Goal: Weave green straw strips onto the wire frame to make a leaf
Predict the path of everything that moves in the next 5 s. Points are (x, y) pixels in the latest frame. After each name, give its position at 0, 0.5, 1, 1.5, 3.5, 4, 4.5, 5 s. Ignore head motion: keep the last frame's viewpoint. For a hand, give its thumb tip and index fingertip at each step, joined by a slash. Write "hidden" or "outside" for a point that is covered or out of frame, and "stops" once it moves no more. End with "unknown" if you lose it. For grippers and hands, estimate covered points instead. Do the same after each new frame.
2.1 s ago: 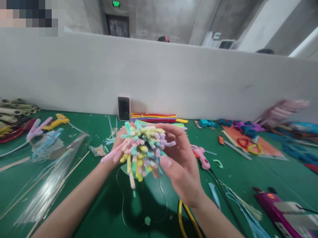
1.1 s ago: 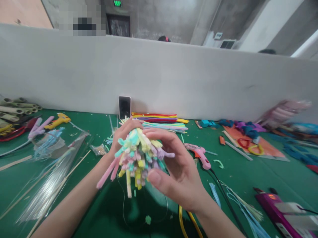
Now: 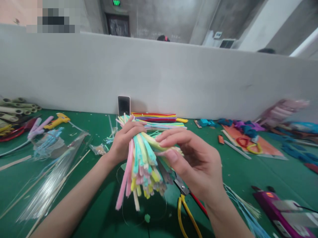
bundle of pastel pipe cleaners: (139, 151) (140, 148) (134, 139) (137, 135) (157, 123) stops
green pipe cleaner strip: hidden hidden hidden hidden hidden (131, 140) (121, 143) (137, 156)
left hand: (145, 137)/(148, 134) (144, 137)/(147, 132) (135, 130)/(142, 128) (135, 134)/(141, 127) (123, 140)/(123, 143) (114, 142)/(115, 147) (118, 161)/(122, 161) (131, 171)/(133, 175)
right hand: (167, 152)/(162, 148) (169, 155)/(162, 151) (171, 158)/(161, 147) (179, 152)/(177, 153) unknown

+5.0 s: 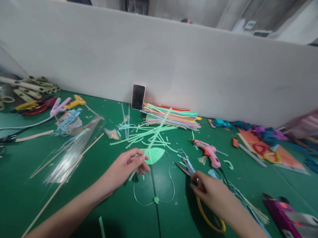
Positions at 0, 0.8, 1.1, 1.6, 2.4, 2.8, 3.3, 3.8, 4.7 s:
green pipe cleaner strip: (152, 143) (177, 162) (180, 160) (197, 161) (199, 156) (190, 159) (178, 171) (173, 175) (157, 173)
wire frame with woven green leaf: (152, 166) (152, 166) (152, 166) (152, 166) (148, 165) (146, 163) (155, 164) (152, 165) (150, 166)
scissors with red and yellow handles: (196, 179) (203, 180) stops
left hand: (146, 157)/(146, 161) (152, 152)/(151, 161) (151, 144)/(152, 152) (144, 161)/(140, 148) (139, 152)/(139, 145) (126, 139)/(135, 138) (129, 150)/(150, 147) (147, 170)/(150, 164) (151, 174)/(151, 175)
right hand: (192, 186)/(189, 181) (185, 155)/(179, 159) (187, 155)/(181, 157) (200, 153)/(196, 159) (204, 152)/(199, 154) (193, 157)/(187, 156) (168, 169)/(161, 166) (162, 172)/(154, 168) (163, 173)/(159, 171)

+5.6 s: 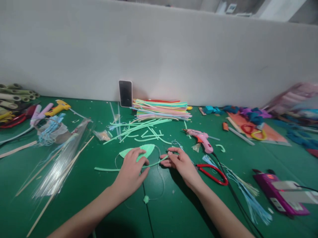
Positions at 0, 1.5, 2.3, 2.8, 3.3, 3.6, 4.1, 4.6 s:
green pipe cleaner strip: (147, 167) (124, 177) (110, 185) (159, 163) (144, 170) (141, 166) (147, 167) (153, 163)
wire frame with woven green leaf: (141, 165) (142, 168) (139, 171) (149, 168) (152, 166) stops
left hand: (147, 166)/(147, 165) (154, 158)/(154, 159) (147, 162)/(150, 164) (156, 164)/(157, 158) (114, 183)/(110, 186) (116, 164)/(117, 163) (131, 156)/(132, 157) (144, 155)/(144, 156)
right hand: (167, 150)/(170, 150) (160, 165)/(158, 161) (158, 169)/(160, 172) (167, 170)/(169, 174) (170, 173)/(176, 180) (169, 164)/(168, 159) (168, 162)/(168, 166) (170, 160)/(171, 159)

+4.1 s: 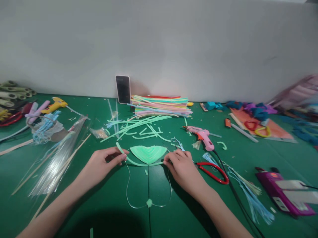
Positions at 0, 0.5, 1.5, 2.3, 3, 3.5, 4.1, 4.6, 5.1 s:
green pipe cleaner strip: (144, 165) (150, 162) (150, 155) (151, 159) (149, 159) (151, 163) (150, 160) (149, 160) (154, 166)
wire frame with woven green leaf: (149, 165) (149, 165) (150, 158) (150, 155) (151, 155) (150, 158) stops
left hand: (127, 155)/(128, 155) (141, 153)/(141, 154) (142, 153)/(146, 152) (151, 163)/(154, 158) (147, 159)/(151, 160) (146, 154)/(147, 155) (135, 148)/(132, 149) (135, 160)/(141, 158) (138, 165)/(150, 157)
right hand: (167, 161)/(166, 164) (168, 158)/(169, 158) (160, 156)/(155, 155) (157, 159)/(153, 154) (152, 167)/(150, 155) (161, 156)/(156, 154) (171, 159)/(160, 153) (168, 158)/(155, 149) (158, 156)/(152, 151)

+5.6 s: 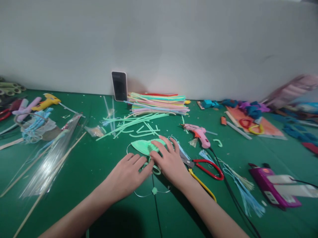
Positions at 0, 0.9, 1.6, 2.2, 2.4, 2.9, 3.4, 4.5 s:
green pipe cleaner strip: (154, 167) (146, 158) (149, 152) (149, 152) (149, 151) (147, 155) (147, 155) (146, 152)
wire frame with woven green leaf: (150, 157) (145, 154) (148, 152) (149, 151) (148, 150) (148, 153) stops
left hand: (147, 170)/(151, 164) (145, 160)/(144, 159) (145, 151)/(145, 151) (147, 153)/(149, 151) (145, 151)/(144, 152) (141, 153)/(137, 155) (139, 153)/(138, 154) (136, 152)/(137, 154)
right hand: (154, 156)/(152, 155) (157, 159)/(145, 153) (163, 155)/(152, 151) (155, 154)/(150, 153) (156, 154)/(152, 154) (156, 156)/(154, 157) (155, 158)/(153, 158) (162, 149)/(160, 143)

